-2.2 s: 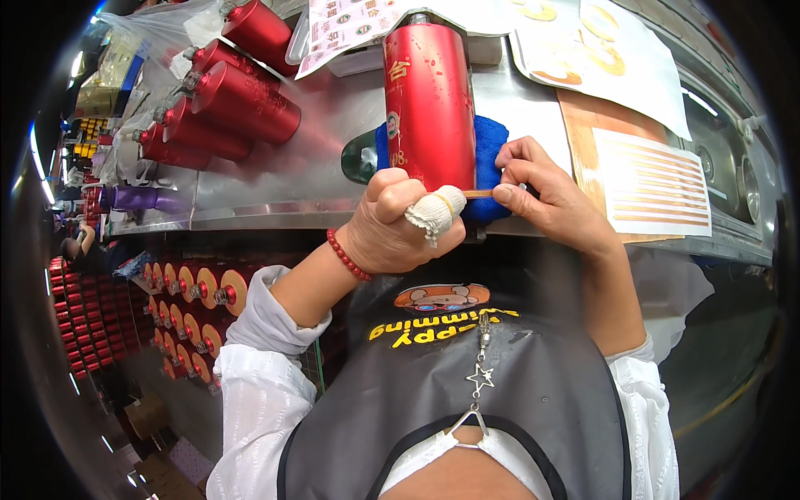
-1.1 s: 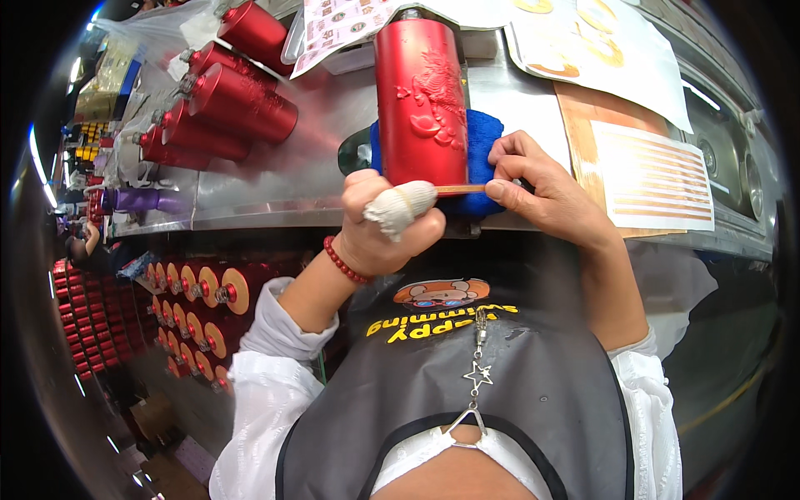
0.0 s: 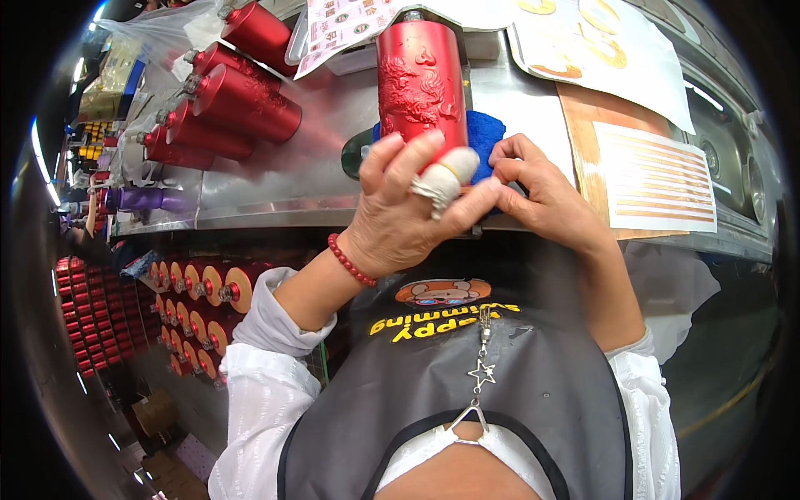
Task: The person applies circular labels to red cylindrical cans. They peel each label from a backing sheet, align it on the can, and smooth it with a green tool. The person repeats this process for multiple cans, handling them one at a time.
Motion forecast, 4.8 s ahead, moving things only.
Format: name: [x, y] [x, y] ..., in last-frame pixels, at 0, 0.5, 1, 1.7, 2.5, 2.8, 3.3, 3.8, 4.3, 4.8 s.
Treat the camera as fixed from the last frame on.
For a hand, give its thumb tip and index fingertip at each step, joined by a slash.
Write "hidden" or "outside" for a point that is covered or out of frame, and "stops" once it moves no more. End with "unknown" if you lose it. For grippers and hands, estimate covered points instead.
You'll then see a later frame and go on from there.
red cylindrical bottle: [421, 100] [421, 108] [420, 106] [427, 106] [422, 105] [446, 102] [327, 236] [258, 340] [247, 347] [248, 346]
thin gold strip label: [455, 191] [434, 193] [446, 196] [423, 196] [420, 193] [452, 181] [417, 321] hidden hidden hidden
left hand: [452, 203]/[478, 192] [423, 183]/[383, 125] [427, 218]/[445, 217] [434, 199]/[388, 134] [423, 198]/[378, 135] [402, 23]/[430, 36] [232, 209]/[228, 183] [241, 341]/[231, 348] [242, 346]/[229, 357] [264, 203]/[243, 191]
right hand: [486, 192]/[504, 194] [488, 219]/[463, 188] [490, 217]/[469, 179] [466, 175]/[473, 159] [472, 178]/[477, 163] [512, 171]/[504, 121] [434, 257]/[414, 197] [395, 188]/[358, 173] [209, 90]/[204, 81] [214, 75]/[217, 63]

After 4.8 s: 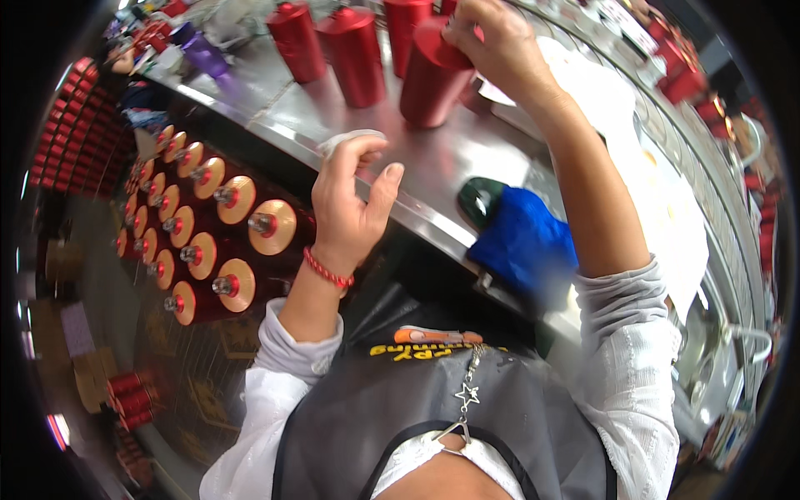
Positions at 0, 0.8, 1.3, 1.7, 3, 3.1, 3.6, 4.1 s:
red cylindrical bottle: [436, 72] [478, 160] [466, 157] [463, 158] [487, 151] [498, 157] [498, 145] [498, 145]
gold ring label: hidden hidden [674, 241] [691, 273] [628, 100] [618, 92] [570, 57] [517, 139]
left hand: [405, 178]/[395, 150] [494, 150]/[461, 75] [459, 141]/[440, 82] [453, 139]/[432, 80] [493, 201]/[459, 123] [506, 204]/[468, 135] [539, 200]/[480, 93] [474, 160]/[461, 153]
right hand: [453, 29]/[467, 24] [498, 108]/[504, 96] [676, 267]/[672, 251] [683, 283]/[687, 297] [623, 106]/[608, 127] [615, 102]/[603, 128] [568, 79]/[568, 107] [541, 157]/[546, 167]

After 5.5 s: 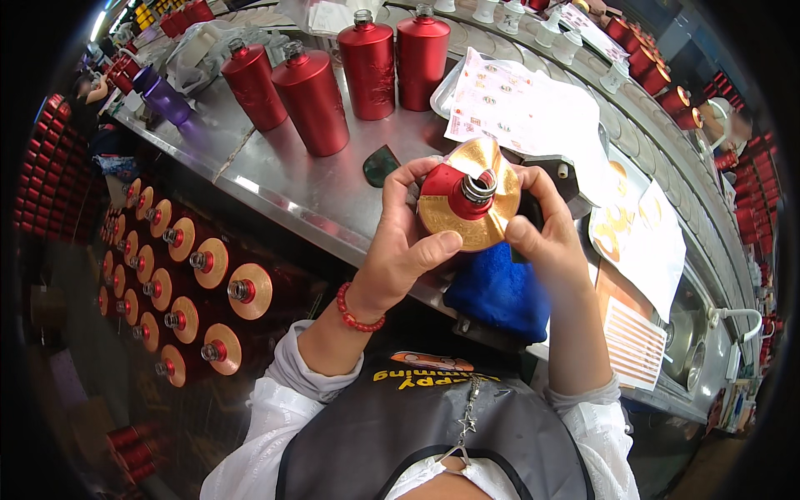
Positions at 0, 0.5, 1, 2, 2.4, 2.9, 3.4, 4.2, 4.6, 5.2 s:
left hand: [455, 229]/[434, 160] [453, 215]/[436, 157] [462, 225]/[439, 157] [458, 218]/[441, 158] [452, 214]/[441, 158] [454, 218]/[442, 158] [446, 210]/[441, 157] [463, 250]/[470, 239] [467, 261]/[478, 245] [478, 256]/[491, 246]
right hand: [501, 214]/[499, 184] [508, 190]/[501, 184] [503, 212]/[499, 178] [502, 202]/[498, 177] [504, 191]/[498, 177] [495, 212]/[496, 175] [494, 212]/[497, 175] [497, 208]/[501, 191] [502, 212]/[506, 193] [496, 209]/[504, 190]

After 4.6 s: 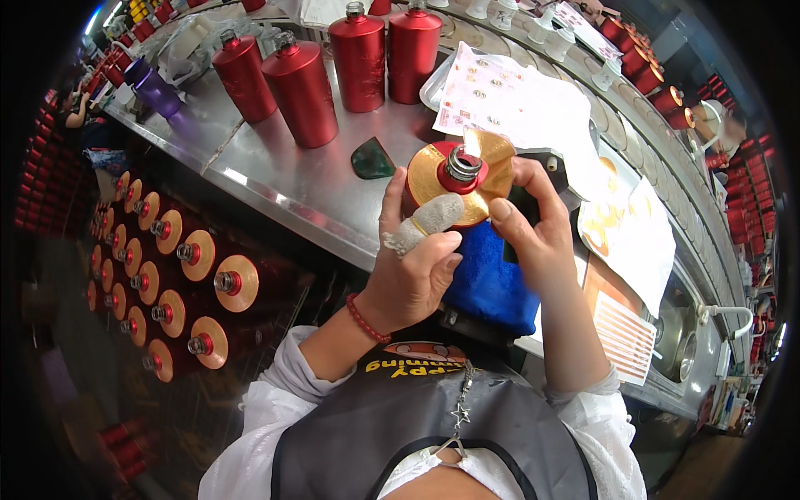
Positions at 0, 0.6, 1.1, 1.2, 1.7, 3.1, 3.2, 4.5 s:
green squeegee card: [518, 219] [515, 213] [517, 206] [518, 207] [517, 201] [513, 217] stops
left hand: [455, 252]/[467, 235] [467, 247]/[480, 236] [464, 241]/[458, 228] [471, 242]/[471, 231] [466, 255]/[439, 205] [448, 203]/[428, 145] [455, 207]/[430, 146] [452, 201]/[412, 138]
right hand: [491, 203]/[495, 184] [485, 200]/[493, 181] [484, 185]/[493, 175] [484, 187]/[494, 177] [489, 180]/[494, 174] [477, 213]/[481, 159] [476, 215]/[480, 159] [487, 202]/[482, 172]

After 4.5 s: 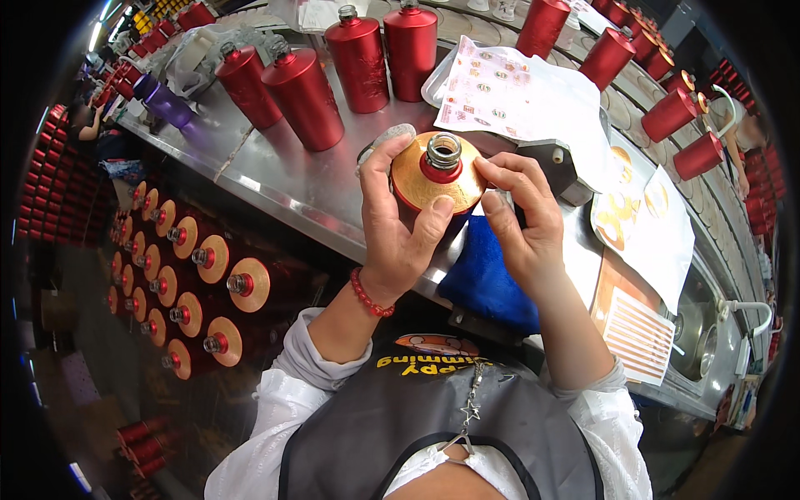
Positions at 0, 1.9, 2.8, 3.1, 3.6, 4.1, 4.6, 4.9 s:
red cylindrical bottle: [436, 185] [435, 189] [445, 200] stops
gold ring label: [439, 171] [423, 169] [448, 193] stops
green squeegee card: [515, 210] [511, 140] [547, 182] [516, 195] [510, 172] [497, 169] stops
left hand: [447, 199]/[403, 137] [438, 225]/[382, 125] [449, 255]/[428, 141] [446, 258]/[434, 142] [460, 249]/[431, 147] [458, 253]/[406, 167] [441, 256]/[426, 234] [483, 247]/[412, 152]
right hand: [484, 198]/[478, 167] [491, 144]/[498, 138] [541, 156]/[536, 152] [522, 158]/[518, 152] [504, 152]/[508, 146] [482, 144]/[483, 144] [485, 142]/[485, 142] [487, 141]/[489, 140]

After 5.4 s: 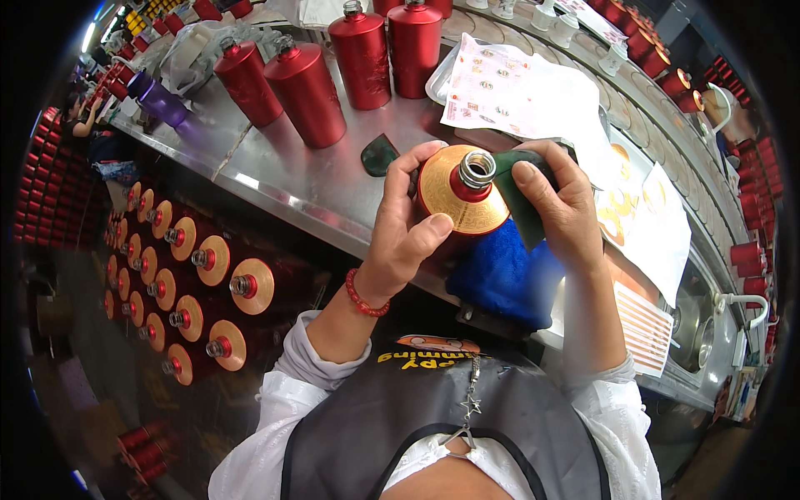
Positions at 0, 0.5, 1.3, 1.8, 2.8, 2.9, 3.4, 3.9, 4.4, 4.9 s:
gold ring label: [465, 190] [463, 188] [464, 179] [465, 185] [480, 186] [476, 187] [477, 184] [483, 189] [478, 188] [467, 192]
green squeegee card: [521, 191] [517, 191] [518, 193] [522, 150] [527, 136] [509, 149] [519, 129] [504, 138] [452, 126] [471, 113]
left hand: [449, 216]/[436, 144] [462, 242]/[429, 145] [469, 251]/[487, 229] [488, 234]/[429, 138] [503, 225]/[429, 141] [500, 228]/[430, 144] [477, 226]/[456, 138] [458, 216]/[456, 144] [464, 231]/[450, 149] [459, 239]/[461, 147]
right hand: [515, 165]/[511, 161] [515, 162]/[512, 159] [515, 166]/[512, 163] [510, 124]/[514, 112] [507, 126]/[511, 116] [499, 121]/[501, 110] [494, 114]/[495, 104] [478, 116]/[479, 108] [435, 126]/[430, 110] [444, 118]/[441, 105]

